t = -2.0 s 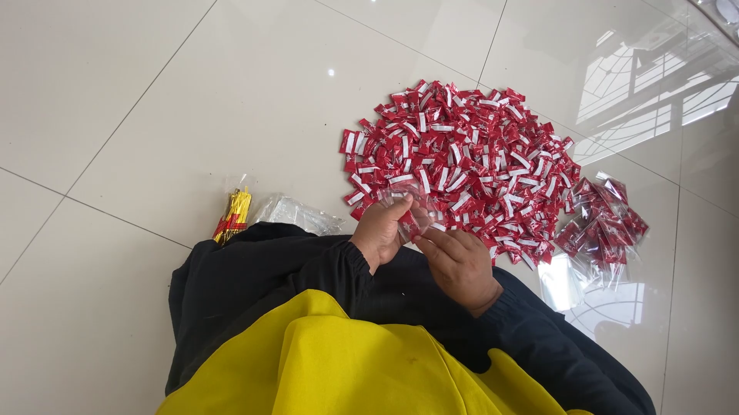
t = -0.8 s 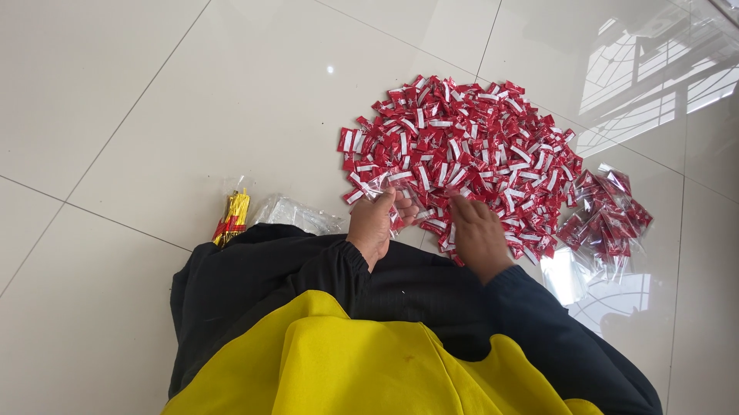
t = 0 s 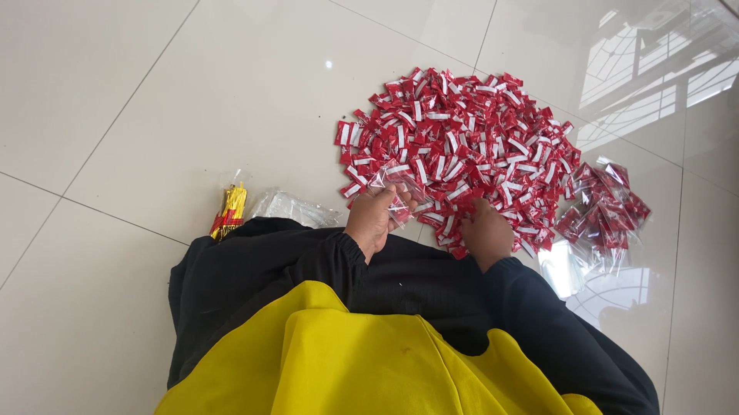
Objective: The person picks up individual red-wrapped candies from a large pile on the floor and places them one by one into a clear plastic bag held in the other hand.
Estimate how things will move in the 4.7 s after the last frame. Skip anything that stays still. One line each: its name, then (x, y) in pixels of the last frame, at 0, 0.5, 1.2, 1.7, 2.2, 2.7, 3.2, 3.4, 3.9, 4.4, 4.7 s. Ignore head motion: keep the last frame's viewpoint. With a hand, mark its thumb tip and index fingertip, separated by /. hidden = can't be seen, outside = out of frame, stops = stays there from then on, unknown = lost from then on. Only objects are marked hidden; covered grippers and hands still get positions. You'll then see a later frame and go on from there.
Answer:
clear plastic bag: (398, 197) (397, 190) (400, 192) (404, 194) (422, 211) (447, 223) (432, 226) (435, 228) (431, 218) (430, 214) (424, 211)
red-wrapped candy: (469, 205) (476, 220) (481, 208) (452, 226) (443, 225) (450, 235) hidden hidden hidden hidden hidden
red-wrapped candy: hidden hidden hidden hidden hidden hidden hidden hidden (479, 216) (487, 221) (466, 230)
left hand: (393, 186)/(401, 186) (389, 181)/(400, 182) (395, 182)/(403, 182) (401, 182)/(404, 185) (421, 204)/(419, 205) (442, 215)/(437, 215) (438, 220)/(434, 218) (441, 222)/(436, 219) (436, 212)/(431, 210) (432, 208)/(427, 208) (426, 204)/(421, 200)
right hand: (462, 223)/(472, 206) (475, 233)/(476, 215) (488, 216)/(476, 208) (454, 225)/(460, 216) (453, 233)/(455, 224) (487, 268)/(476, 249) (511, 232)/(507, 223) (495, 225)/(488, 213) (486, 235)/(482, 220) (495, 229)/(495, 219) (475, 239)/(473, 228)

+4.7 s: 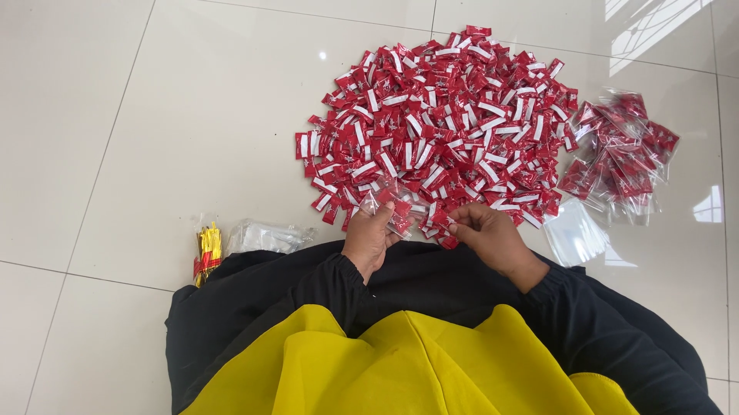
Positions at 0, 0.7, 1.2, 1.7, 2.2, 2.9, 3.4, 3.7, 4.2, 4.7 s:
clear plastic bag: (393, 209) (398, 207) (397, 207) (395, 206) (396, 207) (410, 213) (408, 213) (412, 214) (402, 211) (401, 212)
red-wrapped candy: (442, 219) (459, 209) (468, 218) (456, 219) (436, 224) (431, 221) hidden hidden hidden hidden
left hand: (391, 202)/(389, 197) (389, 199)/(391, 202) (390, 199)/(393, 199) (390, 197)/(393, 196) (389, 200)/(392, 200) (398, 205)/(402, 202) (401, 206)/(401, 192) (408, 213)/(406, 198) (395, 204)/(394, 195) (400, 205)/(399, 197)
right hand: (453, 227)/(450, 214) (465, 226)/(458, 194) (470, 211)/(464, 203) (464, 216)/(463, 206) (445, 225)/(450, 223) (447, 223)/(451, 220) (442, 225)/(450, 225) (441, 227)/(450, 226) (441, 237)/(431, 219) (444, 242)/(423, 213)

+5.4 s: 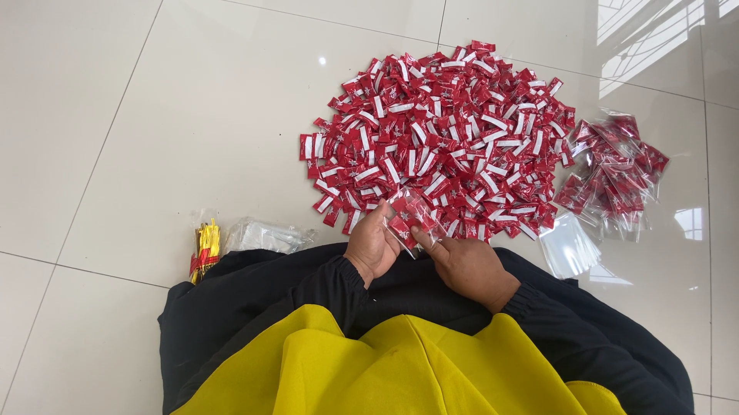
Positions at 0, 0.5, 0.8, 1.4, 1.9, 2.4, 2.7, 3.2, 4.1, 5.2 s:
clear plastic bag: (413, 221) (417, 219) (414, 217) (419, 219) (423, 221) (413, 219) (403, 216) (408, 217) (424, 223) (613, 177)
left hand: (379, 201)/(402, 199) (384, 200)/(411, 198) (378, 198)/(406, 196) (390, 201)/(410, 198) (396, 205)/(416, 199) (400, 207)/(407, 201) (394, 201)/(402, 197) (396, 202)/(403, 198) (407, 212)/(418, 208) (408, 224)/(423, 229)
right hand: (440, 256)/(415, 228) (442, 259)/(412, 229) (443, 258)/(409, 234) (442, 258)/(415, 228) (444, 250)/(421, 222) (447, 253)/(416, 227) (447, 250)/(422, 224) (443, 249)/(424, 221) (461, 230)/(458, 233) (555, 244)/(568, 248)

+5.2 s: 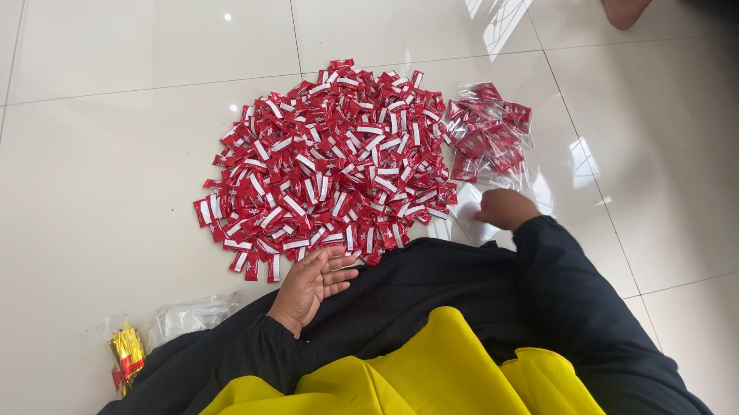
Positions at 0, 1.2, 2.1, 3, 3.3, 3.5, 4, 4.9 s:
clear plastic bag: (471, 216) (338, 259) (319, 254) (293, 246) stops
red-wrapped candy: hidden hidden (377, 215) (336, 254) (342, 255) (339, 254) (323, 257) (311, 256)
left hand: (322, 252)/(342, 250) (332, 252)/(347, 242) (324, 252)/(322, 248) (293, 241)/(291, 244) (288, 240)/(287, 245) (282, 239)/(283, 243) (286, 240)/(287, 242) (289, 239)/(288, 238)
right hand: (470, 215)/(484, 213) (354, 255)/(354, 244) (373, 216)/(380, 209) (353, 256)/(350, 252) (354, 250)/(349, 246) (351, 255)/(346, 251) (341, 262)/(335, 260) (358, 242)/(353, 235)

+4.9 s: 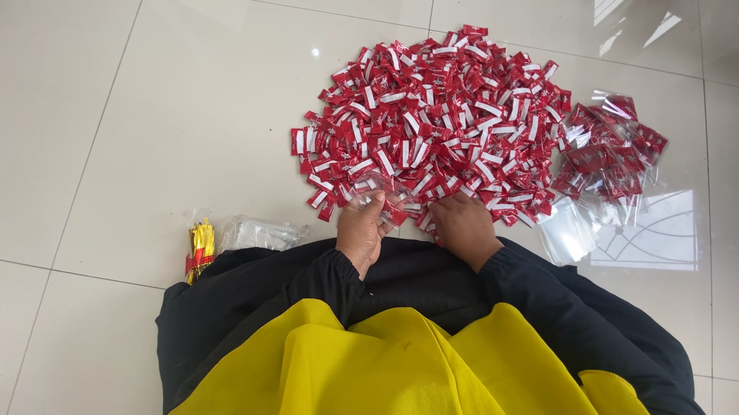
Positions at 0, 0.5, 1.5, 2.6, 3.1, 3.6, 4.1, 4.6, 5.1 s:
red-wrapped candy: hidden (455, 195) (412, 210) (393, 206) hidden hidden hidden hidden hidden
red-wrapped candy: hidden hidden hidden hidden (454, 201) (445, 209) (448, 209) (420, 211) (408, 207)
right hand: (435, 218)/(432, 209) (462, 200)/(463, 191) (431, 221)/(427, 212) (440, 216)/(436, 210) (464, 202)/(457, 195) (457, 206)/(455, 199) (458, 209)/(453, 195) (436, 220)/(438, 207) (432, 224)/(439, 211)

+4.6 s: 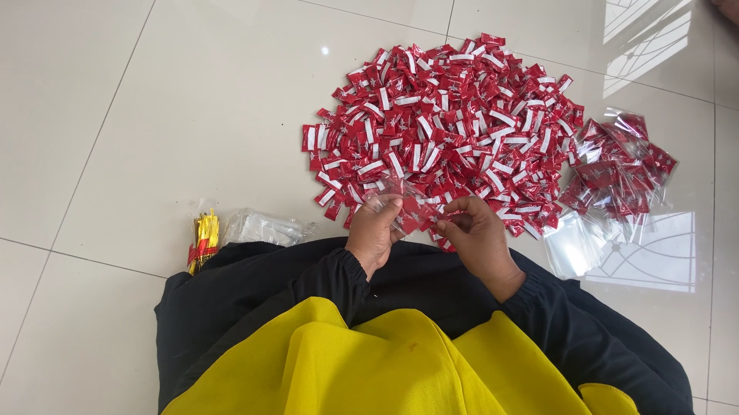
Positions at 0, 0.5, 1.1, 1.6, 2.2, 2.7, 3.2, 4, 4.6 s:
left hand: (399, 198)/(395, 195) (399, 198)/(397, 197) (404, 199)/(401, 195) (408, 204)/(409, 194) (418, 210)/(417, 200) (395, 196)/(397, 191) (391, 197)/(391, 190) (400, 204)/(398, 200) (401, 201)/(398, 191)
right hand: (443, 225)/(445, 211) (439, 228)/(447, 216) (437, 238)/(425, 229) (433, 244)/(407, 225) (434, 243)/(413, 209) (443, 239)/(417, 213) (442, 240)/(416, 213) (438, 244)/(416, 213) (432, 251)/(407, 229)

